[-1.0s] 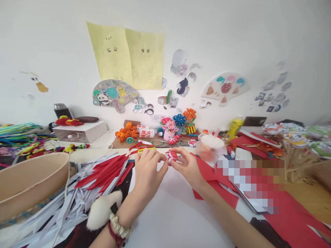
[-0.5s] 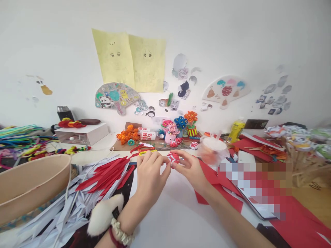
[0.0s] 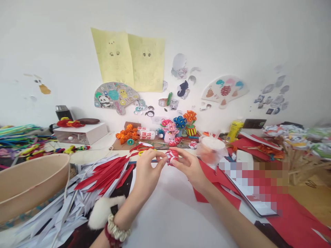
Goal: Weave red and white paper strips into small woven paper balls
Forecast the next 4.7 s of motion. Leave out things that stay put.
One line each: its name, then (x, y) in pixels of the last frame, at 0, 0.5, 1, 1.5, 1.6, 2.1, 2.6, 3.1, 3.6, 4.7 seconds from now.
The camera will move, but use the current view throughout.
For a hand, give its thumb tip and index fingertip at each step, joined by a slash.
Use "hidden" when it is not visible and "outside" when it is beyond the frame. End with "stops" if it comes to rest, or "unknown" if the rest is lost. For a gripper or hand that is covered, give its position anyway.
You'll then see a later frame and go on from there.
left hand: (165, 157)/(166, 160) (171, 159)/(169, 162) (168, 159)/(167, 164) (166, 159)/(166, 165) (165, 158)/(166, 162) (168, 159)/(168, 159) (168, 160)/(171, 158) (169, 163)/(175, 161) (167, 158)/(169, 160) (169, 162)/(170, 162)
right hand: (172, 160)/(170, 148) (173, 161)/(170, 149) (173, 159)/(171, 148) (176, 156)/(171, 151) (176, 158)/(173, 150) (174, 162)/(175, 151) (175, 161)/(175, 150) (177, 157)/(176, 150) stops

